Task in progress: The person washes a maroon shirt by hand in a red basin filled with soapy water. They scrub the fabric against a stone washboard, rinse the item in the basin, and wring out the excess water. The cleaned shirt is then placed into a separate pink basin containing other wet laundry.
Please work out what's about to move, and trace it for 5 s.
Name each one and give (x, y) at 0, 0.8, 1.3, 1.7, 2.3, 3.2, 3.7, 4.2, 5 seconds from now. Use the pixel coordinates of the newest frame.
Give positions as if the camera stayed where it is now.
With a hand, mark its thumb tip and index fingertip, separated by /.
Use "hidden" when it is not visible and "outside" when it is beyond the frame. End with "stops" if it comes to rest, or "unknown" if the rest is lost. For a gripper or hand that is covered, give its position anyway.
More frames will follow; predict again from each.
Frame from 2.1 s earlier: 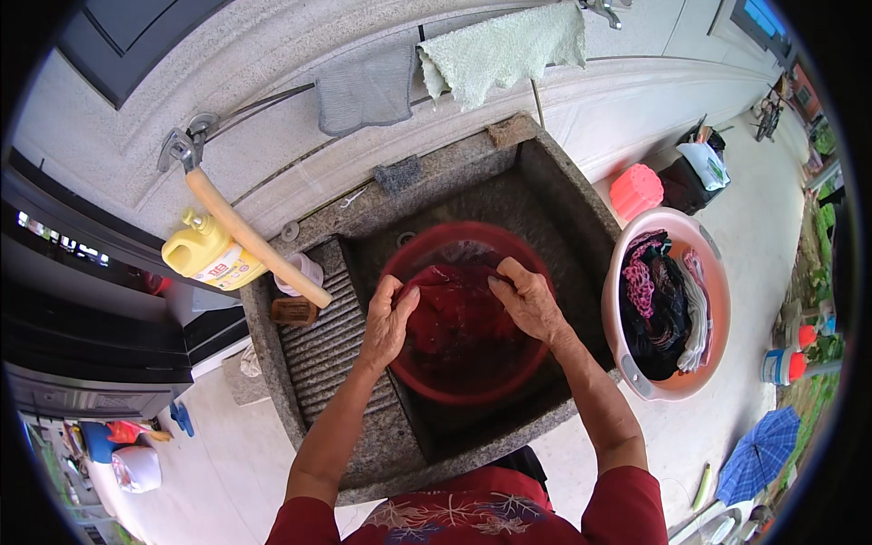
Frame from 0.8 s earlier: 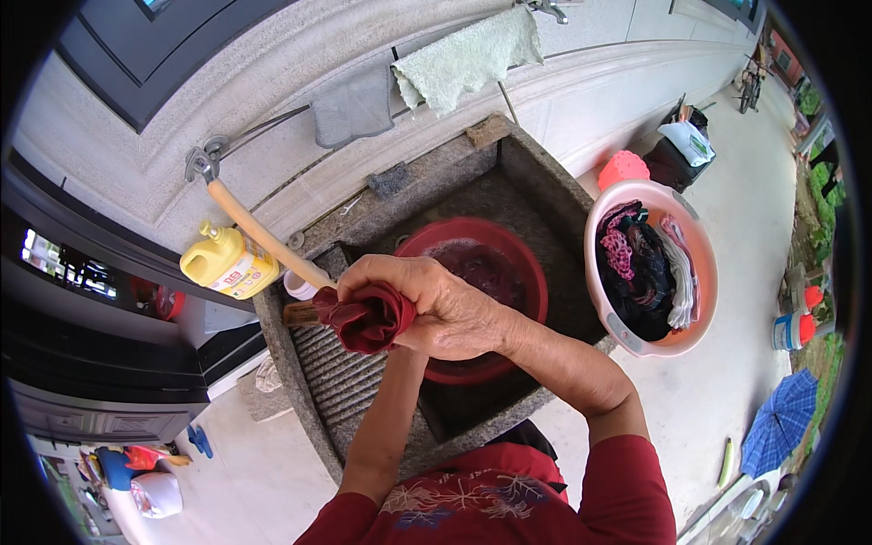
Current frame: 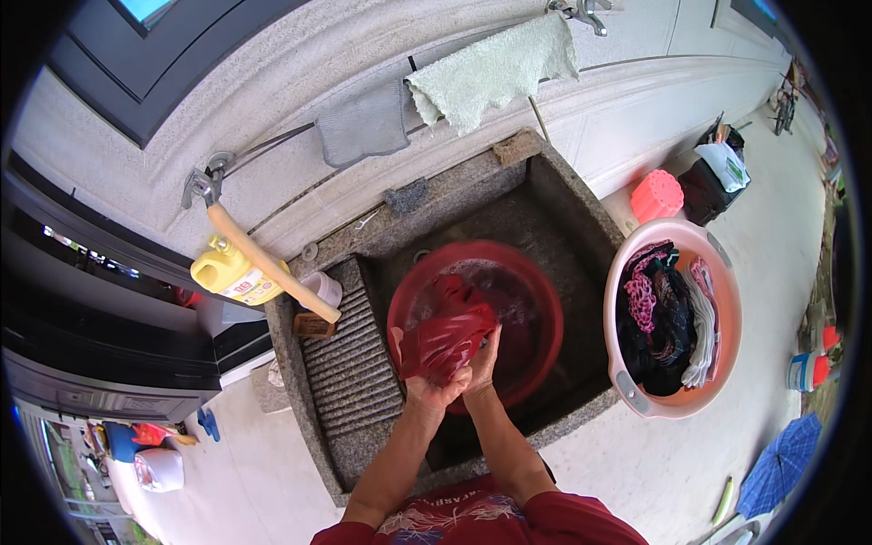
dark red garment: (447, 337) (462, 298) (467, 304) (435, 274) (453, 290) (458, 305) (454, 332) (448, 339) (463, 334)
left hand: (393, 332)/(438, 334) (439, 348)/(436, 329) (402, 326)/(416, 318) (438, 350)/(437, 338) (475, 401)/(476, 369) (462, 375)/(434, 338) (471, 372)/(441, 322) (417, 322)/(457, 313) (488, 359)/(458, 346)
right hand: (500, 326)/(468, 310) (453, 273)/(462, 251) (466, 294)/(470, 273) (438, 280)/(435, 269) (443, 297)/(441, 281) (445, 309)/(465, 287) (442, 337)/(465, 310) (489, 296)/(454, 284) (443, 290)/(452, 308)

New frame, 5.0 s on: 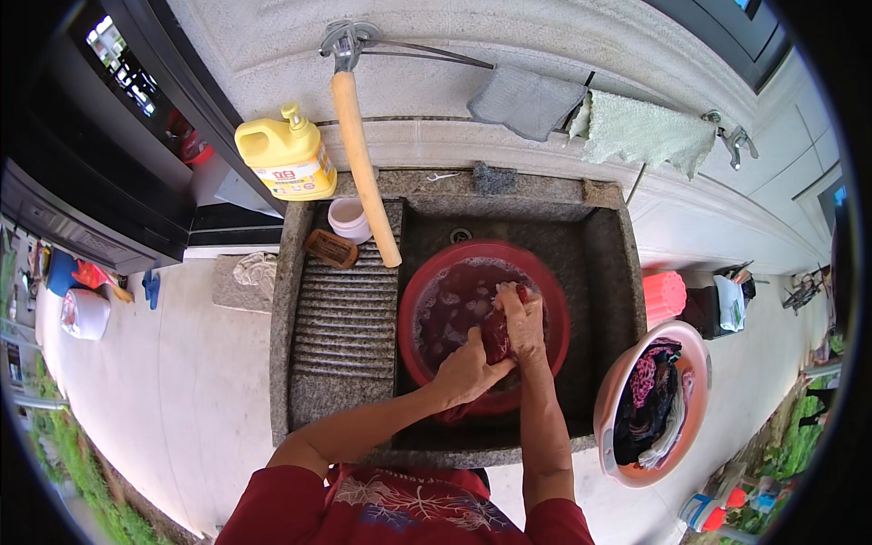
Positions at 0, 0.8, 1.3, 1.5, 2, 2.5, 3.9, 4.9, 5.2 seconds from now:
dark red garment: (496, 334) (487, 380) (469, 392) (464, 400) (464, 408) (434, 405) (402, 371) (451, 342) (452, 354)
left hand: (504, 367)/(479, 341) (490, 340)/(518, 359) (503, 366)/(501, 359) (503, 370)/(501, 361) (493, 373)/(480, 351) (405, 308)/(430, 305) (385, 331)/(393, 316) (466, 424)/(464, 419) (460, 399)/(462, 392)
right hand: (504, 286)/(502, 307) (553, 312)/(538, 274) (476, 335)/(489, 320) (457, 331)/(478, 332) (458, 330)/(466, 337) (480, 373)/(492, 329) (412, 413)/(428, 407) (442, 293)/(448, 288) (433, 302)/(440, 297)

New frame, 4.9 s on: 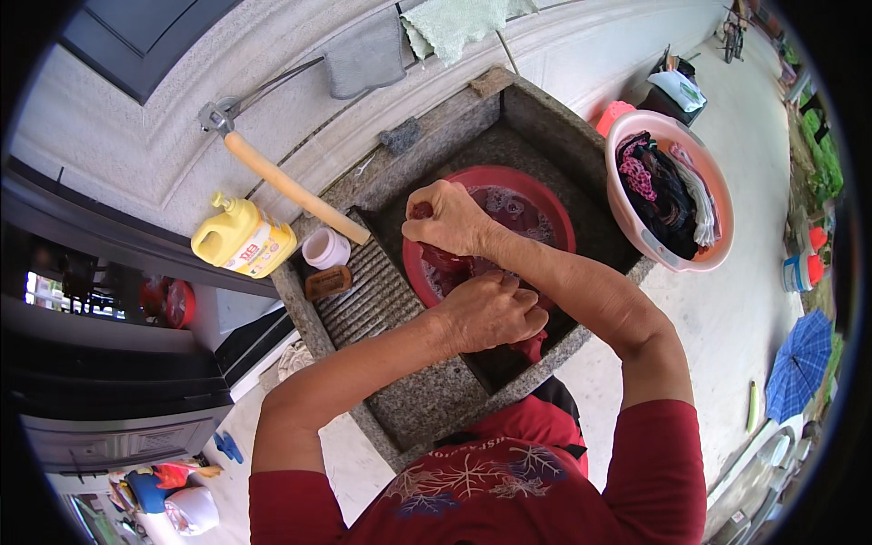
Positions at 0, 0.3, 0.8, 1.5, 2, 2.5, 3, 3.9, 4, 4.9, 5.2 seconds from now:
dark red garment: (456, 266) (473, 283) (404, 308) (608, 209) (669, 177) (677, 191) stops
maroon shirt: hidden hidden hidden hidden hidden hidden (490, 261) (492, 278) (492, 286) (493, 269) (480, 285)
left hand: (521, 319)/(515, 315) (509, 313)/(507, 306) (352, 267)/(380, 255) (451, 283)/(463, 289) (461, 293)/(463, 294) (456, 307)/(457, 305) (464, 281)/(470, 291) (469, 285)/(462, 290) (470, 285)/(476, 294) (449, 270)/(444, 289) (448, 276)/(467, 291)
right hand: (412, 229)/(417, 224) (420, 249)/(424, 243) (459, 325)/(442, 300) (621, 217)/(627, 165) (666, 189)/(678, 153) (515, 256)/(508, 239) (495, 268)/(488, 265) (510, 251)/(519, 237) (501, 263)/(504, 252) (507, 234)/(517, 222) (476, 272)/(476, 257)

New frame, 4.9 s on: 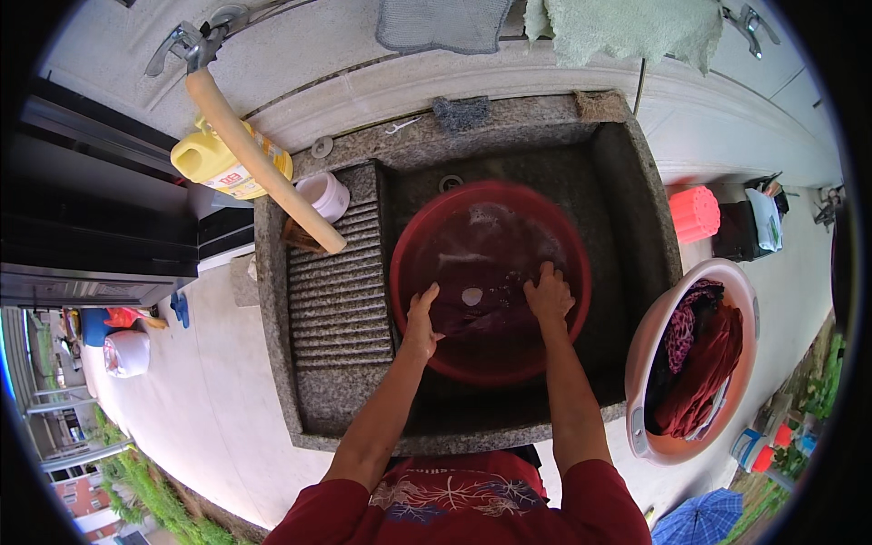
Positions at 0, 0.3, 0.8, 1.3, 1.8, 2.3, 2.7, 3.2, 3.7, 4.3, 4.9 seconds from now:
maroon shirt: (484, 302) (462, 309) (418, 320) (471, 309) (446, 330) (441, 320) (447, 357) (489, 404) (488, 294) (465, 283) (448, 307)
left hand: (436, 285)/(427, 290) (433, 289)/(448, 304) (413, 288)/(436, 283) (420, 307)/(418, 299) (384, 332)/(386, 319) (404, 326)/(408, 304) (421, 396)/(408, 363) (392, 370)/(388, 360) (436, 282)/(423, 277) (434, 262)/(459, 264) (443, 280)/(466, 278)
right hand: (520, 274)/(537, 267) (465, 296)/(475, 277) (404, 309)/(421, 307) (525, 288)/(537, 266) (494, 296)/(500, 287) (466, 291)/(467, 262) (475, 366)/(466, 358) (591, 412)/(596, 366) (544, 273)/(556, 262) (478, 287)/(477, 259) (443, 272)/(450, 282)

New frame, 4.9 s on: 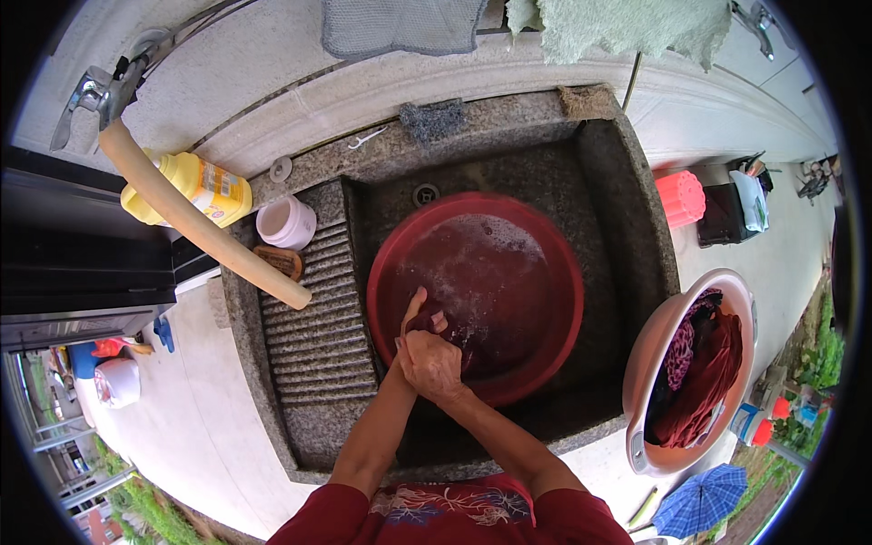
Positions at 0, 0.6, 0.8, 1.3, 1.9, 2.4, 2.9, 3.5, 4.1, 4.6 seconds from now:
maroon shirt: (436, 331) (467, 325) (468, 305) (472, 383) (344, 373) (361, 363) (349, 366) (351, 351) (347, 363) (357, 361)
left hand: (428, 303)/(453, 297) (422, 305)/(415, 297) (405, 315)/(406, 308) (394, 419)/(389, 385) (319, 436)/(296, 418) (322, 329)/(310, 311) (318, 337)/(306, 319) (296, 339)/(294, 334) (323, 371)/(304, 350) (326, 371)/(307, 348)
right hand: (428, 296)/(437, 305) (503, 295)/(506, 280) (508, 254)/(511, 244) (532, 291)/(541, 271) (275, 343)/(251, 314) (397, 309)/(394, 292) (362, 309)/(363, 293) (337, 444)/(336, 442) (287, 296)/(276, 273) (303, 232)/(308, 229)

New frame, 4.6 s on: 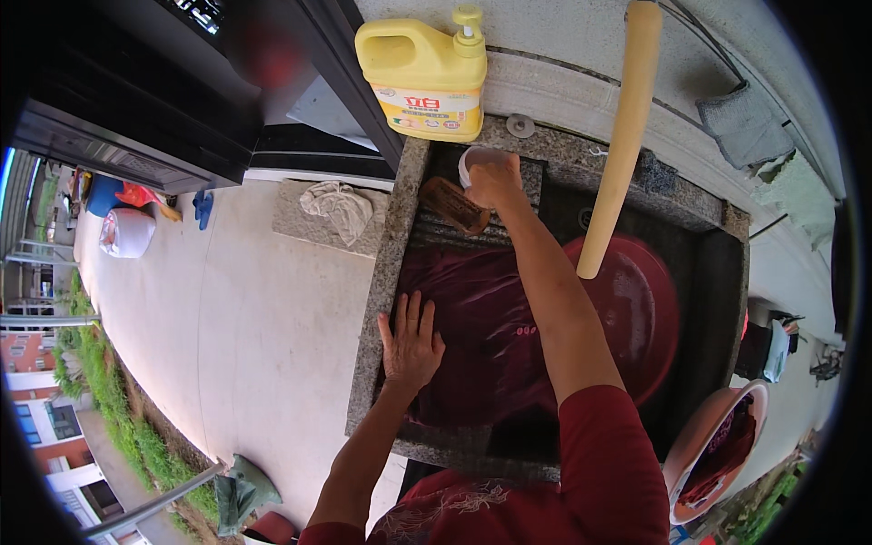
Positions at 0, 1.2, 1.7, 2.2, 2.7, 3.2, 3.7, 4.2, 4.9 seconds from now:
maroon shirt: (477, 337) (463, 329) (460, 324) (463, 331) (457, 337) (460, 321) (456, 319) (473, 339) (456, 328)
brown scrub brush: (454, 206) (454, 206) (454, 206) (447, 195) (475, 316) (465, 361) (455, 364) (492, 295) (466, 372)
left hand: (435, 334)/(429, 303) (436, 333)/(437, 307) (454, 425)/(464, 404) (443, 425)/(446, 421) (452, 426)/(456, 419) (461, 425)/(468, 404) (462, 471)/(480, 420) (470, 477)/(492, 426) (460, 472)/(481, 424)
right hand: (477, 190)/(478, 189) (488, 354)/(482, 329) (498, 358)/(485, 339) (460, 220)/(463, 207) (486, 335)/(483, 294) (458, 369)/(453, 338) (440, 372)/(440, 350) (476, 304)/(476, 279) (457, 364)/(457, 337)

